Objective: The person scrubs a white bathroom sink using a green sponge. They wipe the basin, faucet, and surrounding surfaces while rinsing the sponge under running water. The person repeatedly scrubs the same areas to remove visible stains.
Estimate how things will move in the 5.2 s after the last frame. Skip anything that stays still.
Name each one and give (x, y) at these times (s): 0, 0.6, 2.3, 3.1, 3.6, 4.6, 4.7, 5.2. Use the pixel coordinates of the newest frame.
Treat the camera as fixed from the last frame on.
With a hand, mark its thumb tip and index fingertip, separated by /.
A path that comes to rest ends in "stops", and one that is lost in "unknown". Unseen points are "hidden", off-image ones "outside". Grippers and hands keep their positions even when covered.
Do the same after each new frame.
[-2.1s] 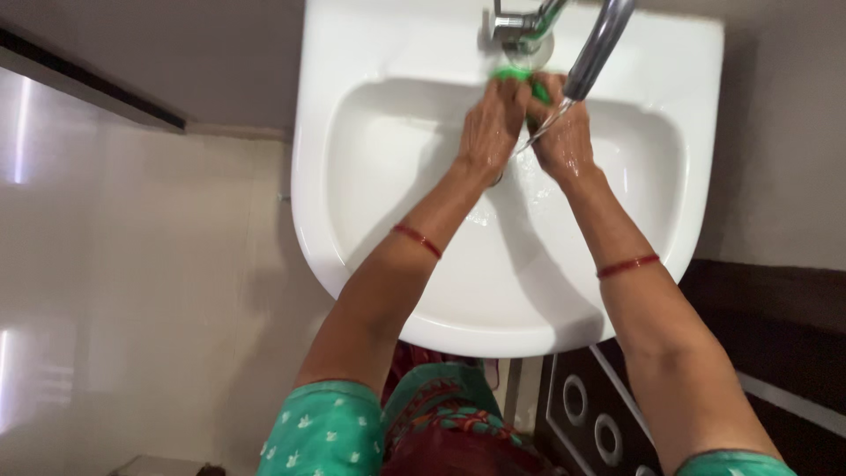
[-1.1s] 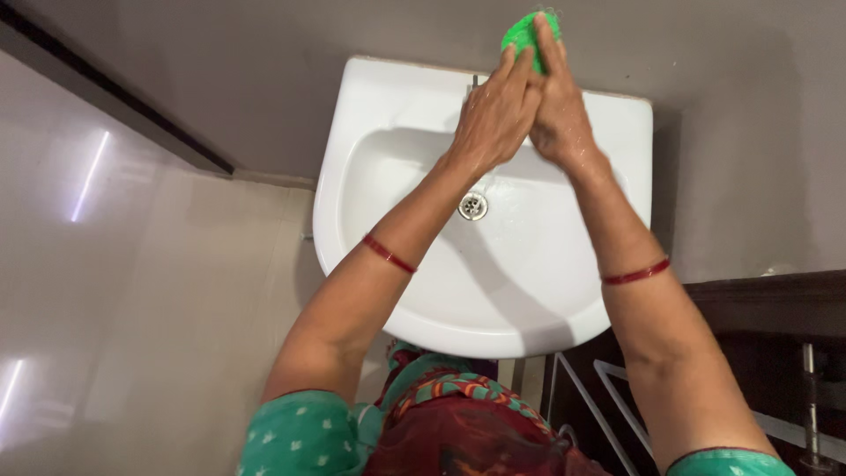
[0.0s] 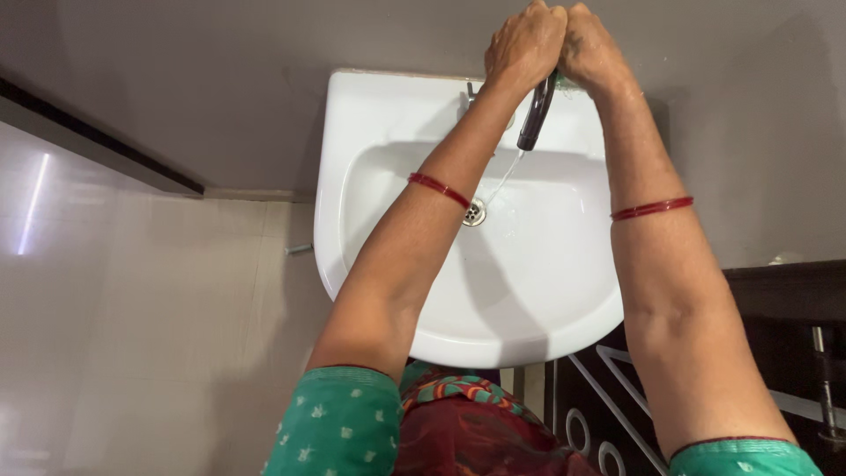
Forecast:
green scrubbing sponge: (563, 77) (552, 40) (543, 62) (539, 94) (538, 104) (464, 108) (477, 111) (414, 108)
left hand: (552, 15)/(545, 28) (547, 79)/(545, 42) (532, 72)/(527, 44) (509, 123)/(519, 61) (500, 140)/(521, 70) (426, 150)/(433, 115) (443, 159)/(460, 122) (401, 170)/(388, 130)
right hand: (552, 43)/(560, 51) (539, 80)/(541, 56) (549, 69)/(553, 58) (536, 101)/(548, 72) (538, 97)/(543, 81) (447, 152)/(445, 112) (448, 161)/(461, 118) (406, 167)/(400, 110)

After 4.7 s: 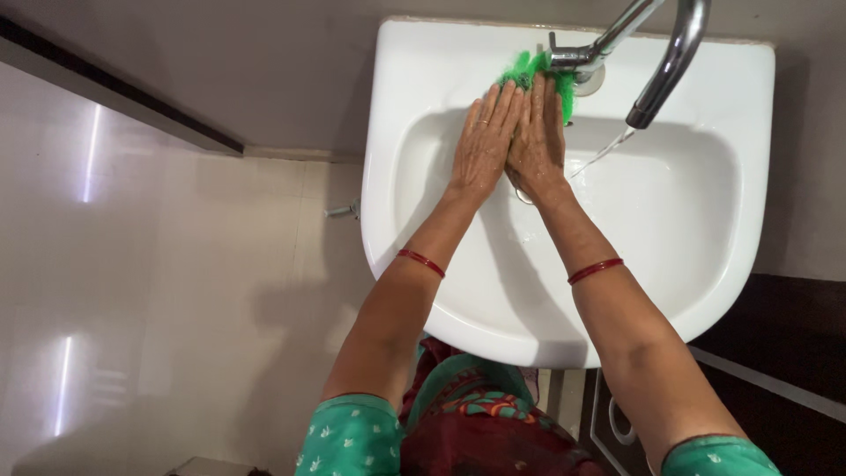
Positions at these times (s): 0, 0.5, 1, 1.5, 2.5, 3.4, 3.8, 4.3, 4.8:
green scrubbing sponge: (537, 78) (463, 75) (644, 106) (681, 72) (478, 69) (498, 92) (578, 154) (587, 138) (556, 143)
left hand: (493, 133)/(516, 91) (445, 146)/(433, 100) (577, 168)/(606, 127) (619, 149)/(648, 101) (442, 145)/(442, 86) (459, 134)/(466, 105) (539, 183)/(555, 154) (559, 184)/(589, 141) (523, 176)/(548, 141)
right hand: (498, 135)/(517, 86) (451, 143)/(448, 77) (586, 169)/(631, 106) (623, 133)/(669, 67) (475, 148)/(464, 70) (497, 128)/(486, 99) (560, 161)/(580, 144) (599, 148)/(608, 138) (556, 147)/(556, 140)

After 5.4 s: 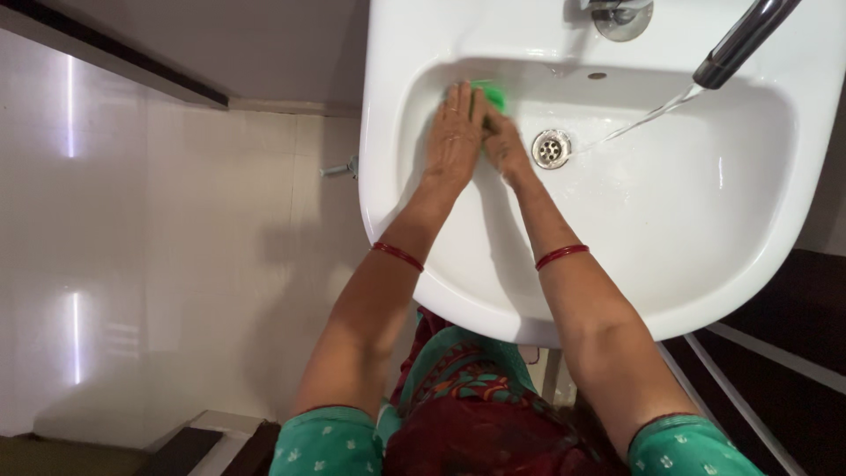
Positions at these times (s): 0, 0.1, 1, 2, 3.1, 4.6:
green scrubbing sponge: (486, 98) (473, 109) (518, 202) (538, 217) (529, 172) (520, 184)
left hand: (465, 133)/(476, 92) (461, 138)/(469, 96) (509, 220)/(505, 213) (533, 240)/(530, 231) (520, 204)/(519, 170) (506, 183)/(507, 152)
right hand: (476, 137)/(479, 102) (460, 151)/(461, 113) (499, 238)/(497, 221) (528, 257)/(542, 250) (510, 223)/(510, 183) (525, 189)/(521, 169)

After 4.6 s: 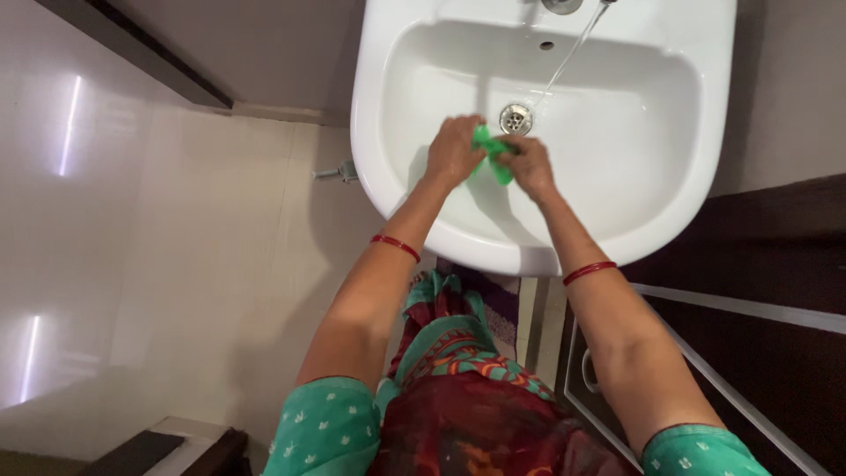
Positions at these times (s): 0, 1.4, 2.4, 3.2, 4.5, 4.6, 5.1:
green scrubbing sponge: (493, 153) (533, 119) (525, 118) (521, 118) (457, 167) (457, 168) (457, 157)
left hand: (481, 151)/(482, 123) (529, 135)/(495, 71) (512, 147)/(538, 69) (513, 133)/(515, 107) (458, 195)/(458, 174) (459, 196)/(458, 180) (459, 192)/(460, 167)
right hand: (498, 159)/(494, 143) (528, 151)/(537, 120) (528, 134)/(530, 105) (516, 138)/(520, 110) (468, 201)/(461, 172) (467, 204)/(461, 177) (462, 201)/(460, 166)

